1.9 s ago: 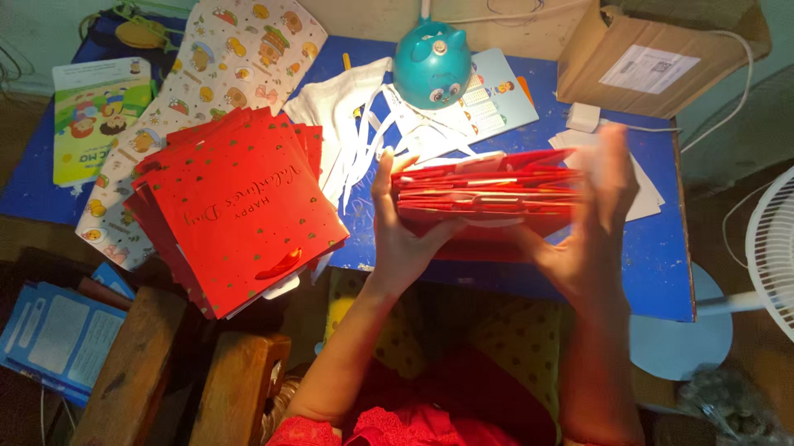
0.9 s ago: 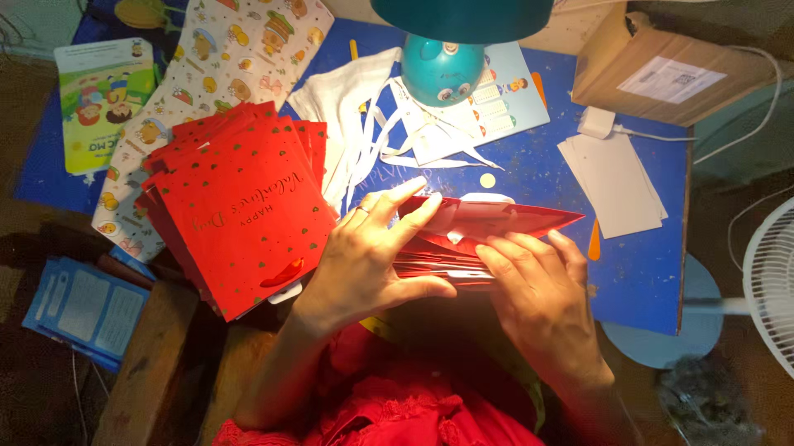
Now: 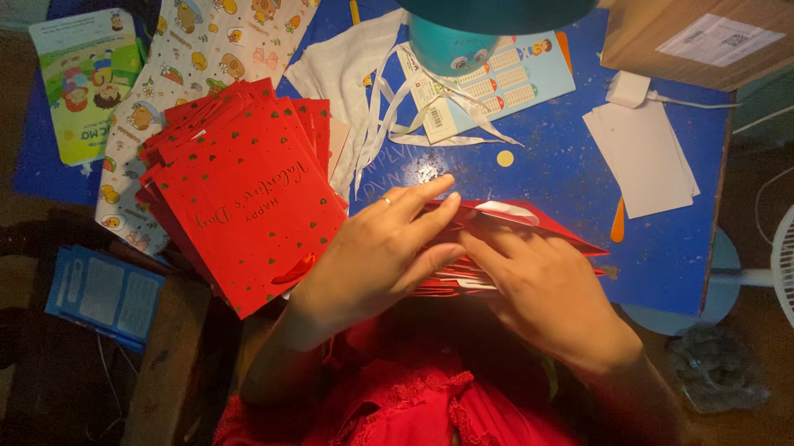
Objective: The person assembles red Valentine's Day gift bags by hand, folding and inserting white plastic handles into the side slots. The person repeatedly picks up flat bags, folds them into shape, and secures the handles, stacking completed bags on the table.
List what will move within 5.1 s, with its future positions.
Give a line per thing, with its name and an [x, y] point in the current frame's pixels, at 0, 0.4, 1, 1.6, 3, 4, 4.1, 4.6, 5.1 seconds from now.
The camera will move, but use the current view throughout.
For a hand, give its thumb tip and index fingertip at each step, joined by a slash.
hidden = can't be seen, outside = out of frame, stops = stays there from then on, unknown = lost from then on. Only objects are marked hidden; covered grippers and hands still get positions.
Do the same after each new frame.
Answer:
stack of red Valentine's gift bags: [484, 245] [492, 237] [475, 220] [477, 233] [489, 253] [486, 225] [489, 226] [492, 219] [509, 224]
left hand: [464, 255]/[459, 195] [456, 194]/[453, 184] [435, 189]/[438, 139] [448, 217]/[453, 206] [441, 260]/[462, 222] [438, 226]/[473, 204] [443, 221]/[472, 201] [452, 215]/[471, 187] [459, 211]/[477, 187]
right hand: [489, 301]/[461, 234] [493, 289]/[459, 252] [512, 249]/[519, 178] [501, 245]/[495, 227] [507, 264]/[506, 257] [478, 230]/[498, 221] [490, 228]/[497, 234] [516, 258]/[517, 280] [526, 248]/[534, 269]

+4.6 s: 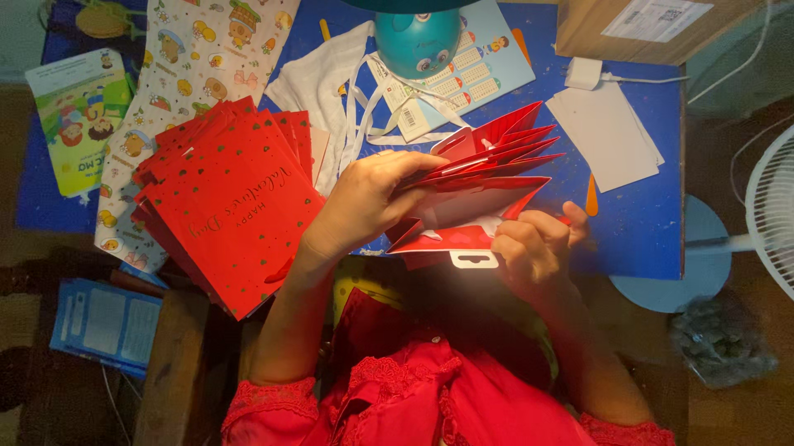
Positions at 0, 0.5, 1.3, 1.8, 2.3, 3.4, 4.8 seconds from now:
stack of red Valentine's gift bags: [469, 192] [485, 194] [473, 185] [464, 193] [463, 176] [471, 158] [461, 201]
left hand: [430, 189]/[443, 162] [435, 185]/[450, 163] [435, 196]/[435, 179] [429, 233]/[413, 167] [412, 192]/[390, 185] [430, 243]/[379, 175] [413, 195]/[394, 185]
right hand: [499, 229]/[501, 247] [507, 218]/[515, 235] [498, 236]/[494, 250] [479, 198]/[495, 193] [487, 190]/[602, 155] [525, 151]/[545, 132] [527, 216]/[519, 189]

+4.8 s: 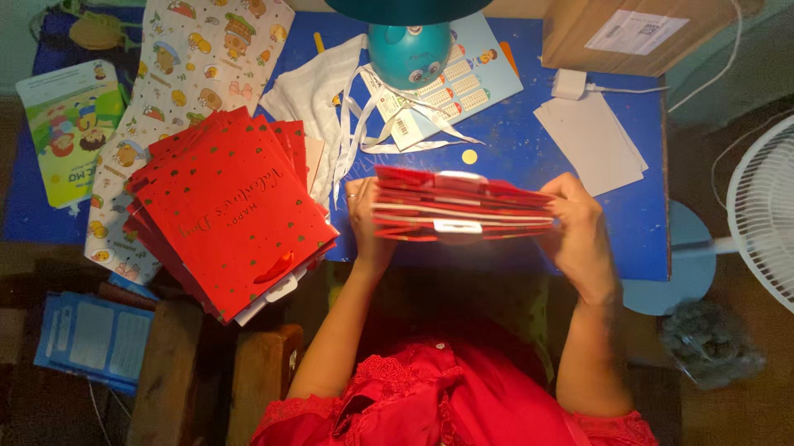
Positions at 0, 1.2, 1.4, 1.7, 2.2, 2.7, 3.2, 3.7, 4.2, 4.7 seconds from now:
stack of red Valentine's gift bags: [463, 208] [525, 193] [529, 190] [541, 185] [566, 189] stops
stack of red Valentine's gift bags: [236, 217] [236, 217] [236, 217] [236, 217] [236, 217] [231, 203] [218, 200] [374, 194] [474, 194] [427, 185]
left hand: [415, 202]/[396, 192] [487, 208]/[488, 189] [498, 221]/[485, 191] [504, 219]/[486, 180] [339, 243]/[301, 211] [317, 271]/[271, 223] [256, 253]/[254, 223] [371, 224]/[382, 194] [454, 196]/[454, 148] [411, 176]/[361, 130]
right hand: [529, 220]/[520, 193] [568, 235]/[569, 218] [531, 240]/[544, 219] [515, 228]/[533, 200] [360, 224]/[357, 187] [332, 239]/[325, 205] [328, 233]/[302, 181] [425, 251]/[459, 167] [489, 195]/[517, 165] [472, 174]/[479, 155]

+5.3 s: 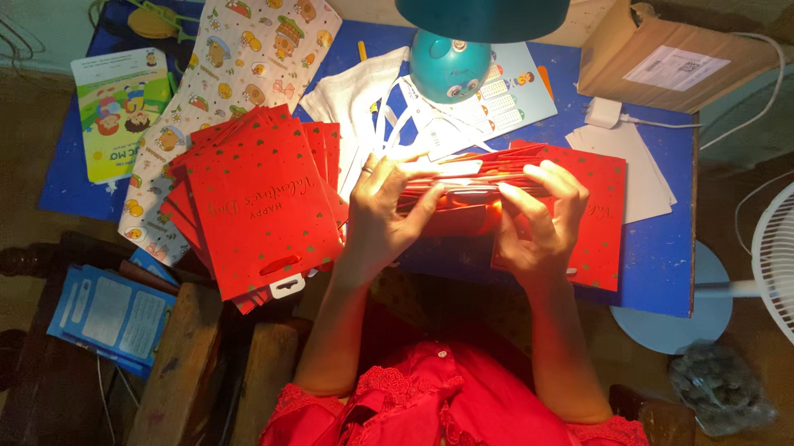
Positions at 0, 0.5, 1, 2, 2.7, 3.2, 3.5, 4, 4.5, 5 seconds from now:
stack of red Valentine's gift bags: [469, 193] [478, 199] [483, 204] [472, 205] [476, 210] [468, 208] [465, 208] [460, 212] [463, 212] [448, 217]
left hand: [439, 188]/[428, 173] [433, 195]/[426, 179] [431, 218]/[443, 210] [432, 213]/[434, 204] [428, 210]/[434, 195] [413, 194]/[421, 188] [413, 193]/[421, 185] [417, 193]/[418, 200] [397, 208]/[393, 194] [391, 198]/[399, 200]
right hand: [500, 201]/[505, 189] [474, 232]/[479, 229] [440, 258]/[446, 227] [476, 235]/[487, 211] [479, 264]/[478, 242] [470, 261]/[481, 239] [469, 254]/[488, 207] [461, 239]/[511, 178] [489, 235]/[544, 155] [483, 232]/[480, 185]

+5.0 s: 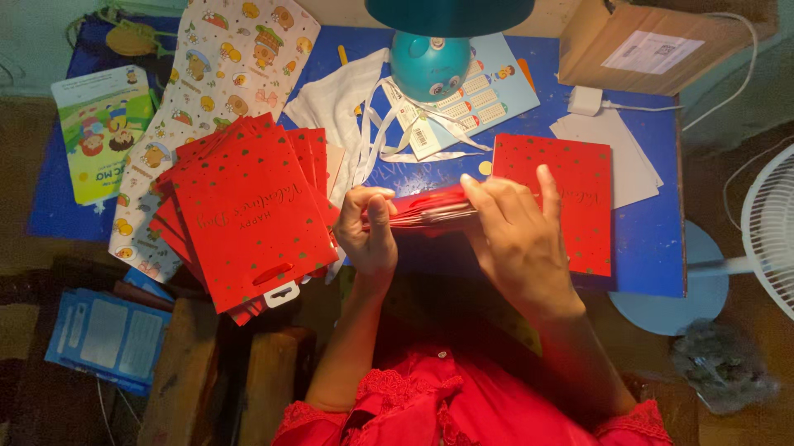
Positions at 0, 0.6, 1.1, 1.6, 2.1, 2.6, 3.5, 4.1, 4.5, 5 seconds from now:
stack of red Valentine's gift bags: [434, 211] [428, 232] [588, 190] [560, 205] [566, 204] [564, 196] stops
stack of red Valentine's gift bags: [252, 217] [252, 217] [252, 217] [252, 217] [252, 217] [252, 217] [241, 194] [212, 199] [304, 192] [455, 214]
left hand: [379, 197]/[387, 198] [336, 259]/[355, 229] [483, 210]/[488, 155] [531, 256]/[528, 225] [503, 241]/[507, 215] [386, 245]/[350, 195] [312, 251]/[280, 201] [258, 244]/[249, 202] [285, 255]/[302, 205] [445, 205]/[463, 177]
right hand: [472, 225]/[465, 178] [466, 243]/[448, 223] [603, 238]/[592, 217] [552, 306]/[562, 248] [481, 282]/[509, 223] [393, 247]/[389, 182] [330, 220]/[329, 157] [332, 235]/[329, 164] [359, 247]/[389, 147] [473, 198]/[487, 190]

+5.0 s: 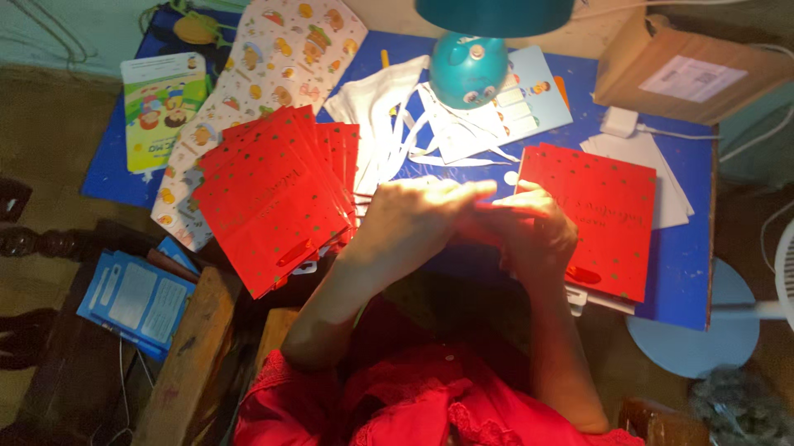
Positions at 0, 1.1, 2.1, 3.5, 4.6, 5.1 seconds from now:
stack of red Valentine's gift bags: [478, 221] [454, 201] [441, 193] [446, 194] [449, 214] [445, 207]
left hand: [469, 212]/[489, 187] [403, 175]/[381, 141] [404, 188]/[409, 177] [405, 199]/[413, 173] [398, 219]/[418, 193] [418, 220]/[411, 184]
right hand: [497, 210]/[512, 204] [501, 199]/[526, 168] [456, 227]/[471, 198] [483, 222]/[491, 209] [483, 247]/[476, 233] [480, 236]/[471, 226]

